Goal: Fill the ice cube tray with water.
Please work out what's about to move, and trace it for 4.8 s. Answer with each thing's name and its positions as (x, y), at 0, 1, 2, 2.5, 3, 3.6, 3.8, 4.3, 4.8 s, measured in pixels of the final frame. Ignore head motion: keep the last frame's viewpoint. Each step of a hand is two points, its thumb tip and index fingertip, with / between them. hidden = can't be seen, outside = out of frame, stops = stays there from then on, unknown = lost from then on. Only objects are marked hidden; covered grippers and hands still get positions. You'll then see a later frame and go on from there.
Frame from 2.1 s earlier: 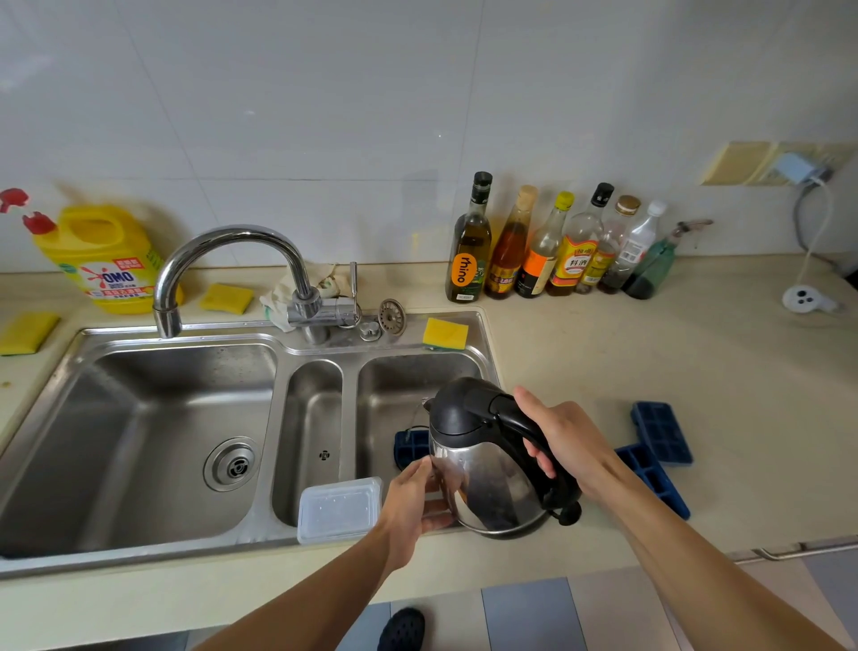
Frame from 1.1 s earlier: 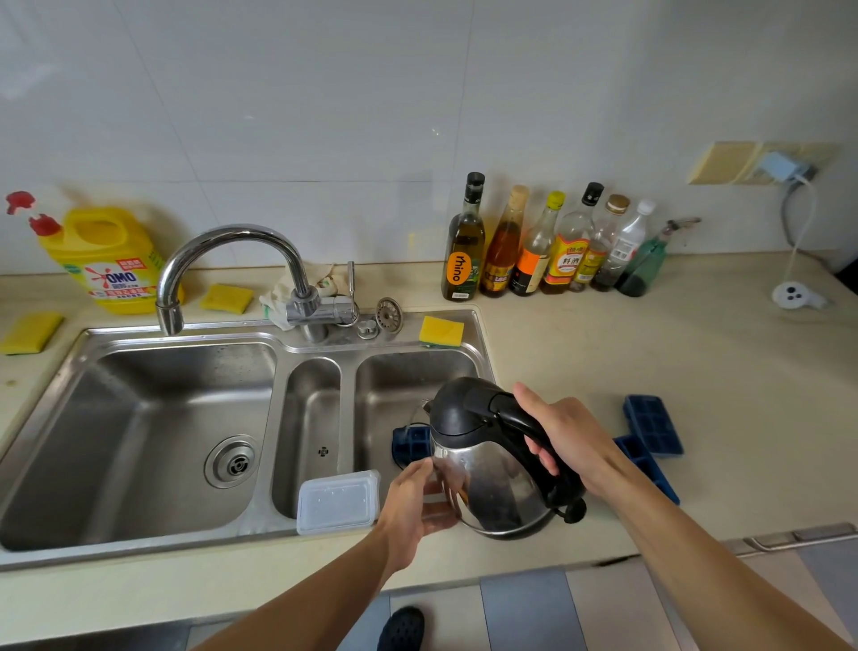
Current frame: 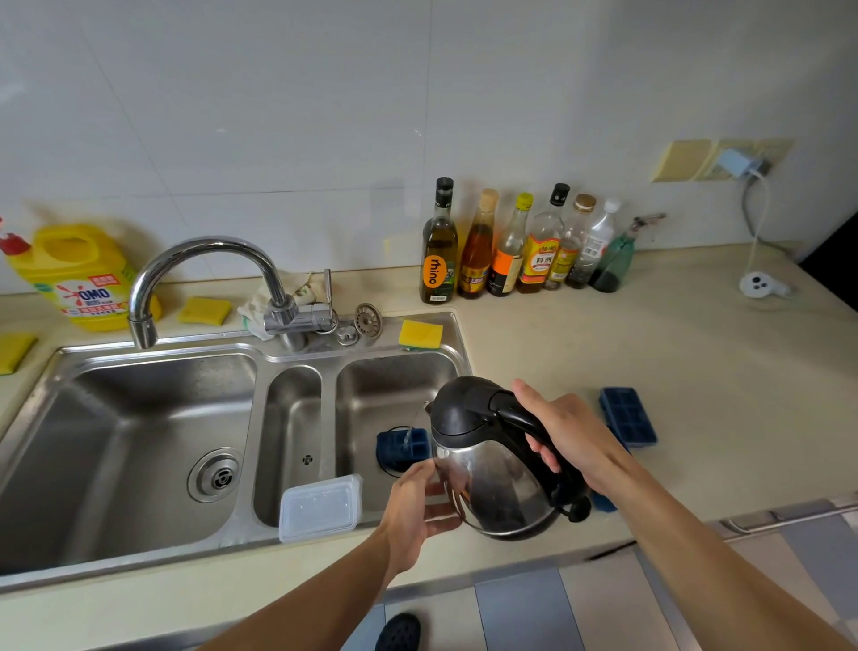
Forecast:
steel kettle with black handle: (496, 459) (507, 448) (493, 414) (513, 348) (526, 325) stops
clear plastic tray lid: (320, 507) (320, 507) (320, 507) (320, 507) (320, 507) (320, 507) (323, 508) (334, 487) (406, 442)
left hand: (428, 463)/(457, 480) (442, 452)/(470, 466) (436, 404)/(445, 412) (501, 349)/(482, 341) (511, 325)/(488, 317) (307, 457)/(306, 473) (278, 519)/(277, 531) (292, 470)/(292, 465) (373, 428)/(376, 425)
right hand: (516, 379)/(529, 445) (532, 365)/(544, 432) (545, 358)/(539, 418) (565, 324)/(552, 363) (573, 305)/(578, 319) (387, 441)/(395, 447) (362, 494)/(373, 501) (363, 472)/(370, 484) (427, 433)/(431, 426)

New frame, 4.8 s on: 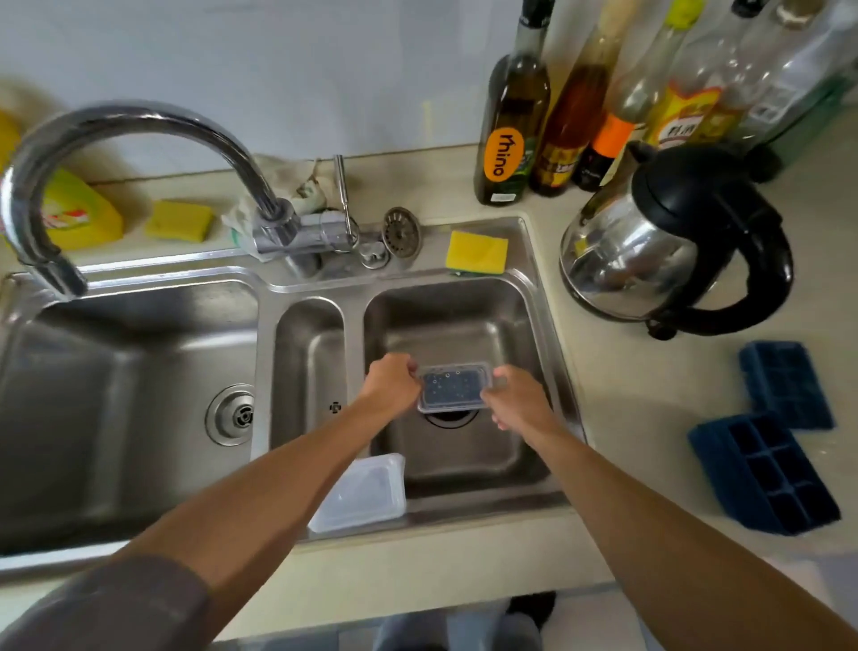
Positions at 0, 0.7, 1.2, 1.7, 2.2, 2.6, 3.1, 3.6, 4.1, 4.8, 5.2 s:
blue ice cube tray: (453, 389) (449, 392) (450, 392) (465, 368) (511, 383) (515, 385) (512, 339) (511, 358) (524, 363) (525, 375) (469, 322)
clear plastic tray lid: (453, 387) (449, 394) (450, 393) (463, 365) (505, 375) (509, 376) (507, 329) (507, 349) (521, 354) (523, 367) (469, 317)
left hand: (414, 382)/(417, 376) (417, 381)/(415, 382) (420, 382)/(417, 388) (438, 312)/(433, 345) (478, 319)/(479, 358) (481, 314)/(485, 352) (481, 287)/(487, 320) (480, 287)/(492, 331) (499, 283)/(510, 328) (490, 294)/(506, 336) (430, 256)/(438, 295)
right hand: (484, 390)/(488, 376) (479, 392)/(475, 382) (480, 393)/(475, 397) (494, 378)/(490, 389) (513, 319)/(529, 378) (516, 321)/(545, 384) (552, 289)/(544, 370) (520, 272)/(506, 326) (523, 268)/(520, 339) (517, 272)/(508, 337) (487, 340)/(490, 361)

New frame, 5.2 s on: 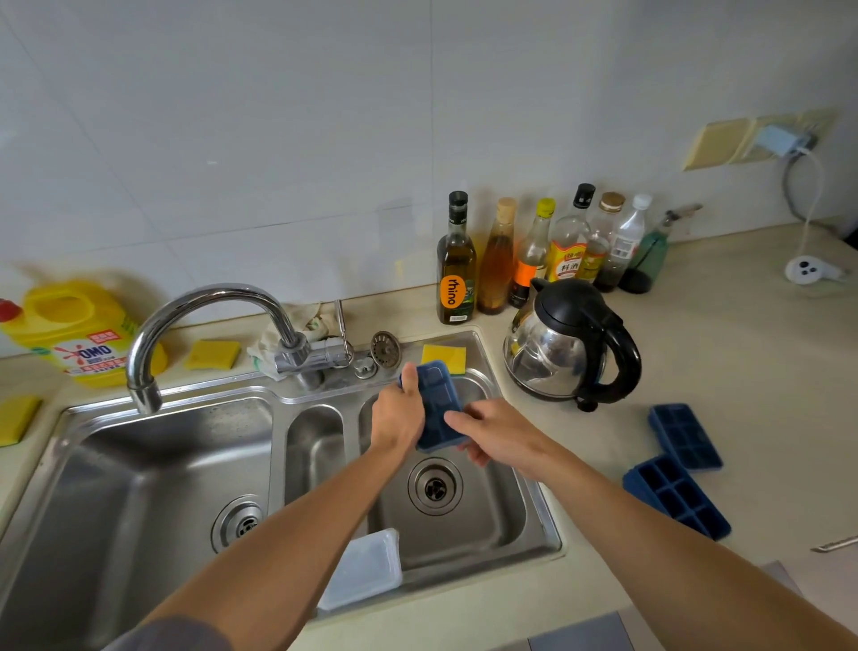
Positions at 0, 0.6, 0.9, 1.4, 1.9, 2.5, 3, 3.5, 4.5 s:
blue ice cube tray: (437, 405) (424, 407) (459, 412) (623, 435) (699, 416) (688, 431) stops
blue ice cube tray: (680, 497) (680, 497) (680, 497) (680, 497) (680, 497) (680, 497) (680, 497) (674, 504) (467, 465)
clear plastic tray lid: (437, 403) (424, 405) (459, 409) (622, 432) (699, 414) (688, 429) (695, 428) stops
left hand: (407, 363)/(415, 391) (399, 367)/(411, 399) (435, 370)/(442, 398) (612, 394)/(598, 418) (684, 415)/(682, 421) (678, 438)/(676, 442) (635, 452)/(635, 459) (622, 480)/(636, 484) (442, 464)/(440, 468)
right hand: (448, 414)/(452, 430) (432, 412)/(436, 428) (471, 421)/(474, 438) (655, 444)/(655, 467) (723, 426)/(731, 449) (711, 444)/(722, 447) (721, 464)/(739, 477) (723, 507)/(723, 517) (495, 452)/(496, 438)

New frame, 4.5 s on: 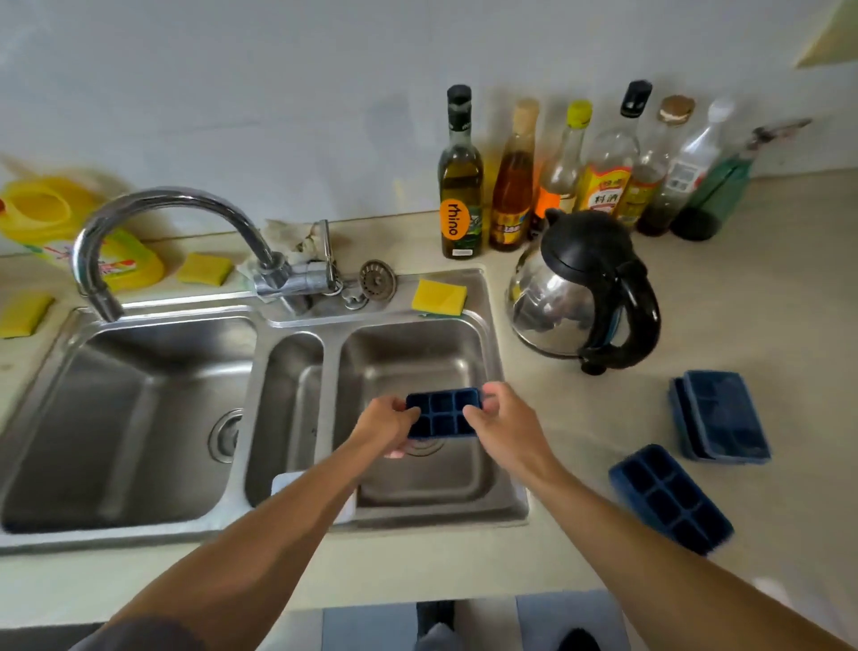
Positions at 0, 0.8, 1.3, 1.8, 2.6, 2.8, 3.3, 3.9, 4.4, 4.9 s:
steel kettle with black handle: (579, 289) (579, 289) (579, 289) (579, 289) (570, 298) (556, 319) (509, 410) (487, 450) (485, 448) (483, 443)
blue ice cube tray: (444, 413) (423, 424) stops
left hand: (415, 408)/(413, 413) (393, 423)/(390, 417) (419, 401)/(421, 408) (510, 374)/(513, 387) (490, 317)/(493, 322) (482, 317)/(488, 328) (432, 388)/(455, 403) (407, 464)/(439, 474) (408, 467)/(440, 477) (408, 466)/(430, 471)
right hand: (467, 406)/(475, 389) (442, 427)/(433, 414) (480, 391)/(484, 376) (674, 291)/(668, 305) (631, 283)/(584, 331) (623, 308)/(574, 351) (585, 393)/(558, 469) (519, 410)/(527, 491) (501, 395)/(517, 463) (484, 383)/(504, 448)

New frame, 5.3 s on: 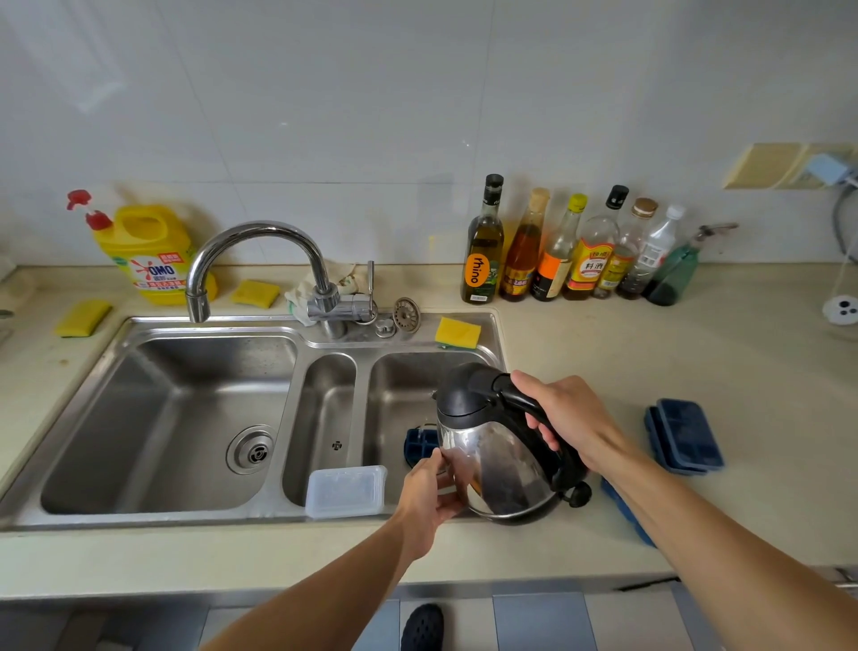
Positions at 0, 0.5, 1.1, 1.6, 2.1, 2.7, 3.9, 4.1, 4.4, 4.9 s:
steel kettle with black handle: (499, 443) (499, 444) (501, 452) (507, 458) (516, 462) (532, 461) (550, 449) (549, 445) (545, 441) (536, 439)
left hand: (439, 458)/(454, 466) (441, 458)/(455, 466) (444, 469)/(458, 475) (447, 472)/(461, 479) (452, 473)/(470, 482) (467, 472)/(486, 481) (482, 457)/(498, 466) (481, 454)/(497, 462) (479, 451)/(494, 458) (471, 451)/(486, 458)
right hand: (514, 373)/(525, 424) (514, 373)/(525, 424) (513, 379)/(526, 432) (519, 383)/(531, 435) (530, 387)/(541, 440) (553, 385)/(564, 442) (573, 372)/(586, 429) (571, 367)/(584, 422) (565, 362)/(580, 418) (553, 361)/(568, 415)

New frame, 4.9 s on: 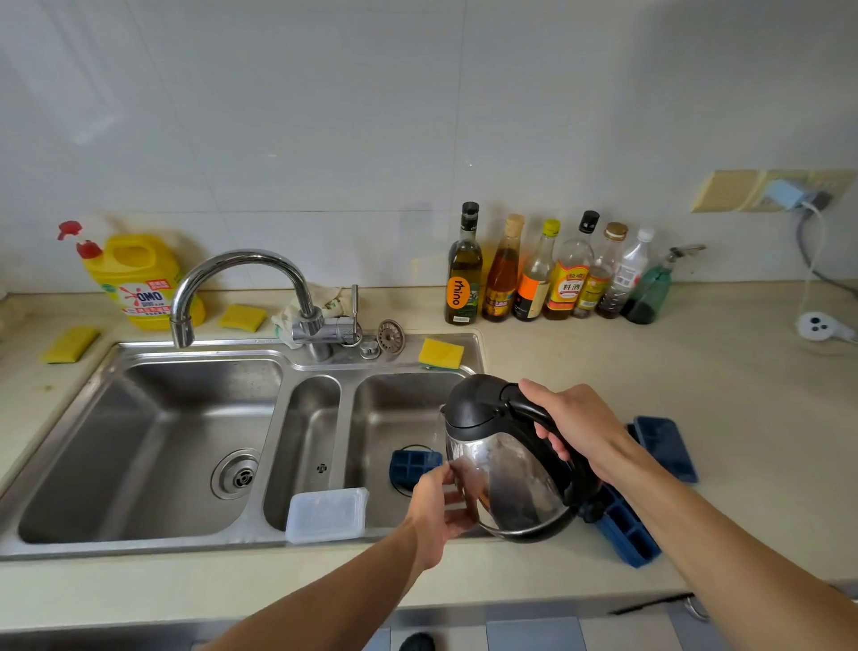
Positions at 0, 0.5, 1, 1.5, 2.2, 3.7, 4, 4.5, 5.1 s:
steel kettle with black handle: (511, 458) (504, 457) (498, 441) (540, 371) (549, 347) stops
clear plastic tray lid: (327, 514) (327, 514) (327, 514) (327, 514) (327, 514) (339, 493) (408, 470) (415, 455) (415, 464)
left hand: (450, 471)/(465, 478) (444, 472)/(459, 479) (440, 442)/(455, 455) (504, 365)/(511, 354) (473, 367)/(482, 367) (298, 496)/(301, 486) (370, 477)/(372, 465) (385, 455)/(386, 444) (389, 460)/(392, 456)
right hand: (522, 381)/(537, 434) (512, 380)/(526, 434) (534, 379)/(534, 432) (588, 343)/(571, 382) (566, 335)/(574, 334) (371, 492)/(378, 497) (441, 466)/(447, 474) (438, 454)/(441, 451) (438, 469)/(440, 464)

